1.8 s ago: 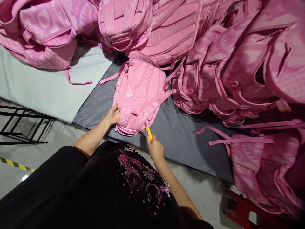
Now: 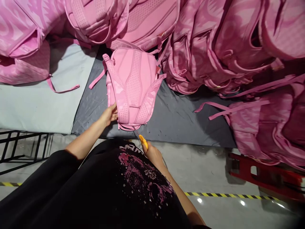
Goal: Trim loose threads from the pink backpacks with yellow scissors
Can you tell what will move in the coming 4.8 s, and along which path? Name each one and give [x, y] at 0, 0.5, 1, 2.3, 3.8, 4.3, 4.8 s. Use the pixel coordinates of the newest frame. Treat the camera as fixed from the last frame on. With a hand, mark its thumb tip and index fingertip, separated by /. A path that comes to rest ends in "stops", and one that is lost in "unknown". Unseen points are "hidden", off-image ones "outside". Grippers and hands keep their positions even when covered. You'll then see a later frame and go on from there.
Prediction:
yellow scissors: [143, 142] [149, 141] [161, 143] [138, 120] [157, 127] [151, 121] [151, 123]
pink patterned backpack: [132, 88] [136, 85] [152, 92] [149, 101] [150, 96] [152, 95] [150, 91]
left hand: [118, 103]/[119, 107] [139, 113]/[143, 103] [151, 137]/[152, 132] [158, 87]/[149, 90] [162, 79]/[149, 88] [164, 78]/[151, 87] [161, 69]/[146, 80]
right hand: [144, 145]/[146, 146] [150, 147]/[149, 145] [161, 149]/[158, 144] [137, 122]/[140, 123] [162, 125]/[154, 128] [155, 121]/[149, 122] [154, 120]/[146, 123]

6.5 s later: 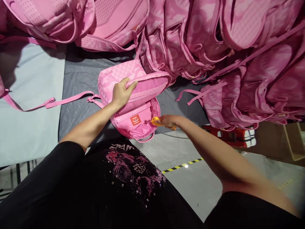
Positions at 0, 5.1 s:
yellow scissors: [156, 122] [163, 112]
pink patterned backpack: [131, 99] [203, 104]
right hand: [152, 122]/[160, 124] [162, 117]/[158, 115]

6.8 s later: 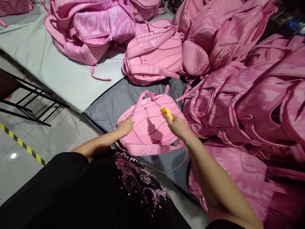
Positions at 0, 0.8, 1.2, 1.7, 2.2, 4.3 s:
yellow scissors: [166, 113] [202, 140] [195, 159] [190, 164] [153, 172] hidden
left hand: [135, 123]/[133, 120] [143, 159]/[154, 148] [143, 132]/[144, 135] [152, 143]/[154, 134] [134, 113]/[133, 114] [134, 109]/[140, 120]
right hand: [163, 117]/[163, 123] [194, 143]/[193, 152] [202, 157]/[203, 168] [189, 166]/[182, 170] [151, 176]/[149, 178] unknown

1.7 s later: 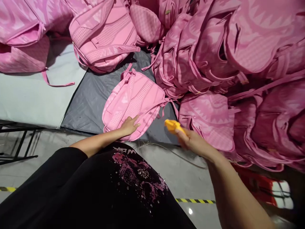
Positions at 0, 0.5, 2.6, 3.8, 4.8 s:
yellow scissors: [173, 127] [150, 148] hidden hidden [123, 155]
left hand: [140, 124]/[138, 116] [111, 106]/[111, 107] [110, 102]/[121, 109] [118, 107]/[126, 112] [110, 145]/[115, 136]
right hand: [173, 128]/[170, 134] [150, 152]/[149, 154] unknown

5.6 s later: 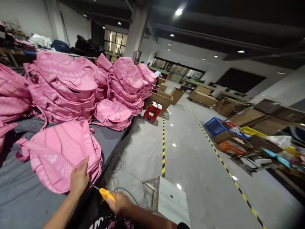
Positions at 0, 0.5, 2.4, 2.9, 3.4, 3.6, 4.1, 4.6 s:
yellow scissors: [106, 194] [102, 192] hidden [92, 164] [84, 146] [103, 153] [103, 158] [92, 162]
pink patterned backpack: [64, 153] [48, 160] [63, 156] [59, 164] [48, 171] [46, 172] [48, 170] [50, 171]
left hand: [85, 170]/[86, 156] [87, 182]/[89, 177] [67, 147]/[66, 154] [56, 155]/[52, 167] [25, 172]/[30, 183] [27, 169]/[31, 181] [35, 163]/[38, 176] [37, 163]/[41, 174]
right hand: [106, 199]/[108, 198] [105, 201]/[105, 193] [68, 177]/[73, 176] [92, 169]/[97, 165] [83, 149]/[89, 146] [98, 155]/[107, 154] [101, 159]/[109, 157] [88, 156]/[90, 167]

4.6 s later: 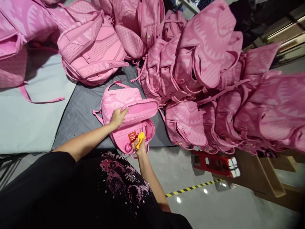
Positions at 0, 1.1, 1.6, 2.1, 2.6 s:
yellow scissors: [141, 138] hidden [139, 133] [149, 127] [151, 131]
left hand: [128, 107]/[121, 114] [128, 107]/[121, 113] [137, 123]/[134, 120] [136, 151]/[134, 147] [136, 152]/[136, 152]

